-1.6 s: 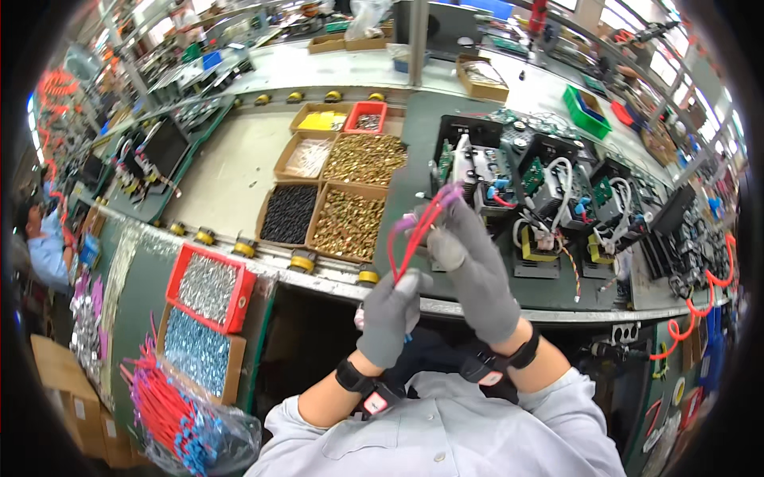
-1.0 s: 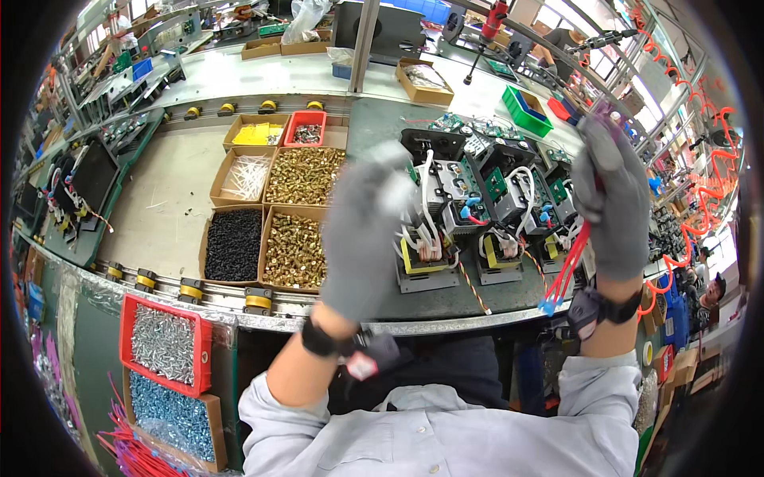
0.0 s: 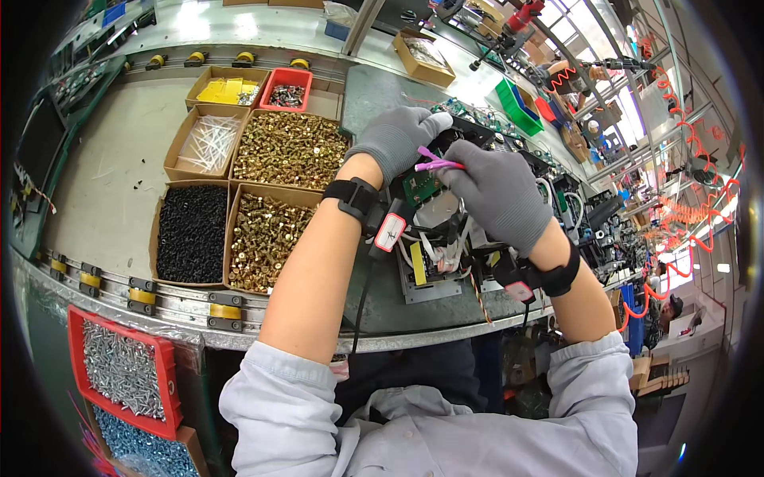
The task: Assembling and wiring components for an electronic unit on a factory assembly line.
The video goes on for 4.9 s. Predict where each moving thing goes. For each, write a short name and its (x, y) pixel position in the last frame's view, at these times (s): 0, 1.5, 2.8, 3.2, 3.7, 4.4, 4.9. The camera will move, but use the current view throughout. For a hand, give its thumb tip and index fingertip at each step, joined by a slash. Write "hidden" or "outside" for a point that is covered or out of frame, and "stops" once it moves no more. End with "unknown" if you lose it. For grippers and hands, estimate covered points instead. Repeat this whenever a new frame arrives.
red wire with purple and blue terminals: (444, 162) (458, 153) hidden (500, 193) stops
red wire with purple and blue terminals: (446, 165) (463, 153) (575, 195) (572, 193) (572, 193) (563, 209) (550, 219)
red wire with purple and blue terminals: (446, 167) (463, 155) (581, 194) (575, 193) (574, 198) (566, 195) (617, 183)
black electronic unit: (432, 215) (444, 218) (409, 177) stops
black electronic unit: (501, 244) hidden (513, 219) (508, 217) (508, 218) (507, 219) (526, 221)
left hand: (447, 119)/(428, 128) (458, 119)/(438, 127) (512, 147)/(498, 144) (512, 146)/(498, 143) (512, 145)/(498, 141) (509, 141)/(493, 136) (526, 128)/(512, 122)
right hand: (449, 174)/(460, 171) (467, 158)/(474, 158) (535, 187)/(538, 185) (529, 190)/(533, 186) (526, 182)/(532, 185) (522, 183)/(523, 180) (608, 176)/(612, 173)

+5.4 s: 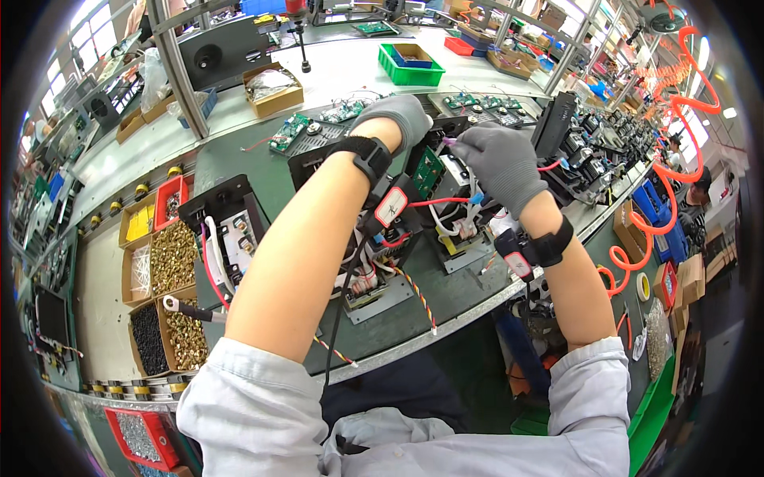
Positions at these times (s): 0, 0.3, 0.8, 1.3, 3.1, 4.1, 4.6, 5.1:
red wire with purple and blue terminals: (209, 274) (209, 274) (209, 274) (209, 274) (209, 274) (209, 274) (207, 301) (190, 300)
red wire with purple and blue terminals: (537, 168) (527, 164) (523, 161) (524, 180) (505, 183) stops
pliers with green and yellow handles: hidden hidden hidden hidden (616, 284) (670, 312) (349, 387) (297, 275)
right hand: (456, 146)/(466, 144) (445, 147)/(462, 147) (446, 144)/(459, 144) (445, 140)/(460, 143) (672, 310)/(676, 300) (679, 280)/(681, 278) (521, 383)/(564, 264) (365, 246)/(374, 185)

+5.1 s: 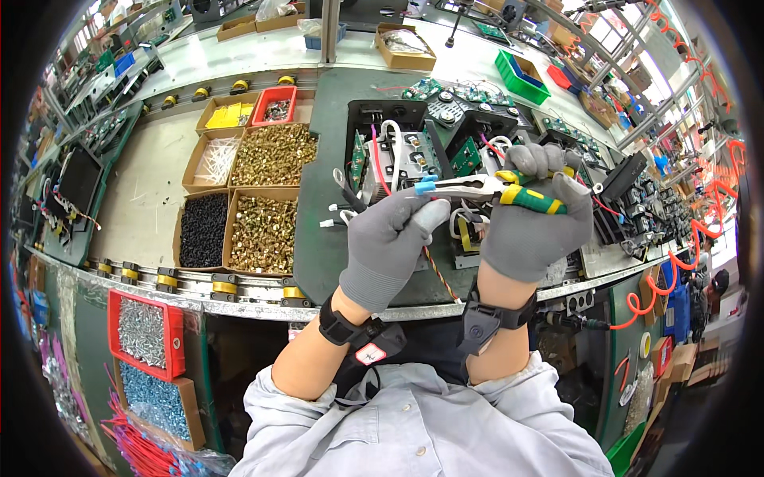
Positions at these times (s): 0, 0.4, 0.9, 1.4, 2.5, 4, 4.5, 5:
red wire with purple and blue terminals: (381, 176) (393, 201) (389, 204) (262, 196) stops
red wire with purple and blue terminals: (499, 155) (499, 155) (499, 155) (499, 155) (395, 189) (339, 201) stops
red wire with purple and blue terminals: (600, 203) (600, 203) (600, 203) hidden hidden (510, 174) (503, 179) (510, 190)
pliers with green and yellow handles: (504, 190) (481, 162) (459, 151) (561, 178) (509, 152) (637, 232) (582, 204) (580, 172)
left hand: (439, 211)/(436, 209) (422, 237)/(436, 213) (415, 242)/(432, 219) (377, 220)/(382, 211) (428, 210)/(429, 193) (550, 209)/(548, 200) (539, 211)/(539, 211) (519, 217)/(535, 203)
right hand: (572, 184)/(578, 153) (506, 131)/(519, 65) (447, 123)/(449, 62) (600, 196)/(625, 159) (555, 141)/(576, 93) (657, 253)/(666, 230) (615, 201)/(614, 185) (600, 158)/(613, 125)

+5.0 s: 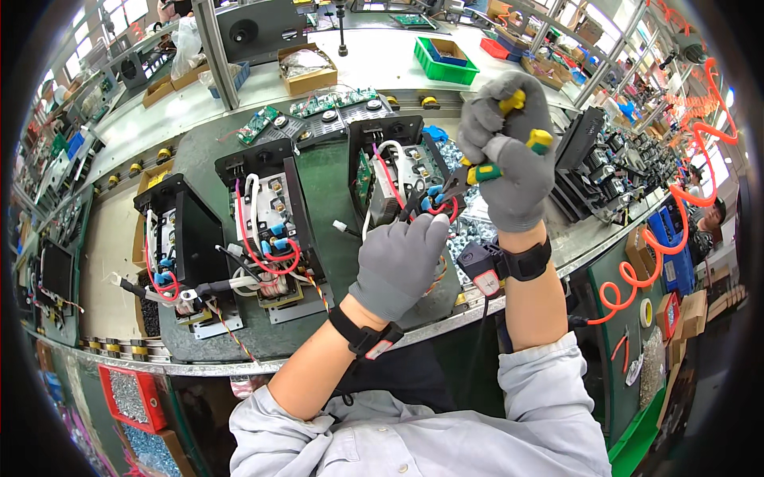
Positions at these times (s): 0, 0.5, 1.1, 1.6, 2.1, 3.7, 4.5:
red wire with purple and blue terminals: (406, 209) (409, 221) (333, 242) hidden hidden hidden hidden
black electronic unit: (181, 250) (180, 251) (162, 249) (65, 261) hidden hidden hidden
black electronic unit: (270, 224) (270, 224) (240, 225) (100, 259) hidden hidden hidden
black electronic unit: (398, 181) (398, 181) (353, 194) (145, 253) (82, 266) stops
pliers with green and yellow handles: (475, 171) (467, 169) (379, 193) (624, 337) hidden hidden hidden
green work pallet: (313, 233) (311, 229) (228, 248) (126, 260) (83, 279) stops
left hand: (426, 237)/(440, 217) (444, 287)/(451, 270) (417, 267)/(421, 256) (215, 287)/(215, 276) (181, 320)/(174, 299) (298, 429)/(290, 430) (275, 442)/(240, 432)
right hand: (497, 145)/(507, 90) (470, 148)/(478, 102) (432, 161)/(432, 80) (648, 351)/(661, 347) (599, 243)/(604, 236) (265, 355)/(252, 342) (305, 341)/(294, 336)

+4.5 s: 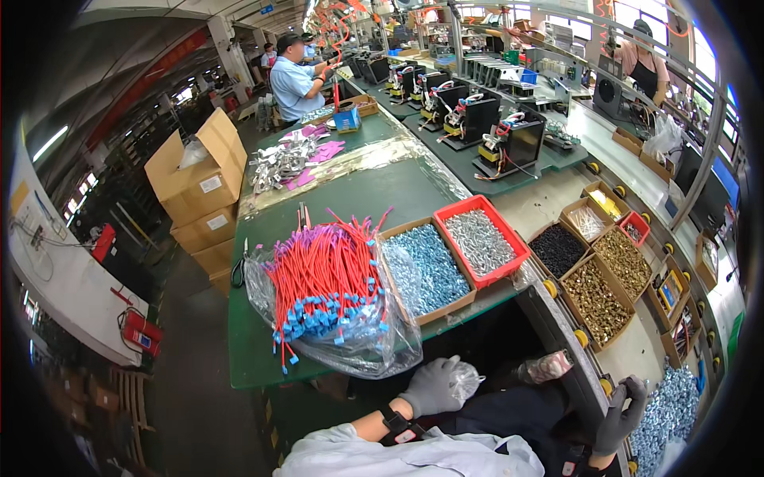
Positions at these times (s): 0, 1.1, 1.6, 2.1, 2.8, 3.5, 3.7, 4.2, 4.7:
drink cup in a clear plastic bag: (460, 382) (647, 351) (655, 315) (669, 296) (644, 344) (619, 361) (613, 364) (600, 372) (595, 364)
left hand: (459, 393)/(457, 357) (627, 361)/(665, 328) (643, 313)/(675, 303) (653, 297)/(683, 286) (621, 350)/(651, 294) (594, 371)/(621, 343) (579, 350)/(604, 328) (585, 370)/(615, 347) (582, 370)/(612, 344)
right hand: (624, 389)/(628, 381) (648, 452)/(657, 444) (640, 458)/(651, 448) (634, 463)/(645, 451) (640, 459)/(643, 456) unknown

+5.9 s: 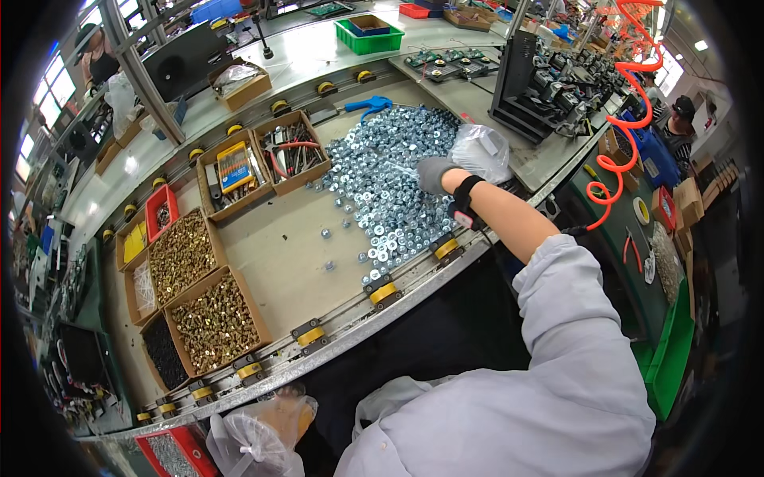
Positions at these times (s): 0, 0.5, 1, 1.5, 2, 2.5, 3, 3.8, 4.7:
drink cup in a clear plastic bag: (260, 439) (263, 436) (269, 440) (267, 431) (270, 426) (269, 421) (268, 433) outside outside
gray work pallet with electronic assemblies: (525, 113) (525, 113) (525, 113) (525, 113) (523, 109) (512, 113) (452, 149) (238, 326) (135, 453)
left hand: (279, 444)/(244, 413) (280, 441)/(248, 412) (284, 442)/(252, 415) (283, 440)/(256, 414) (286, 440)/(256, 411) (284, 437)/(247, 405) (283, 439)/(258, 412) outside outside
right hand: (425, 186)/(427, 179) (428, 166)/(434, 169) (425, 211)/(421, 205) (487, 119)/(492, 119) (489, 150)/(495, 135) (463, 157)/(464, 158) (369, 223)/(367, 215) (384, 266)/(370, 252) (354, 295)/(343, 275)

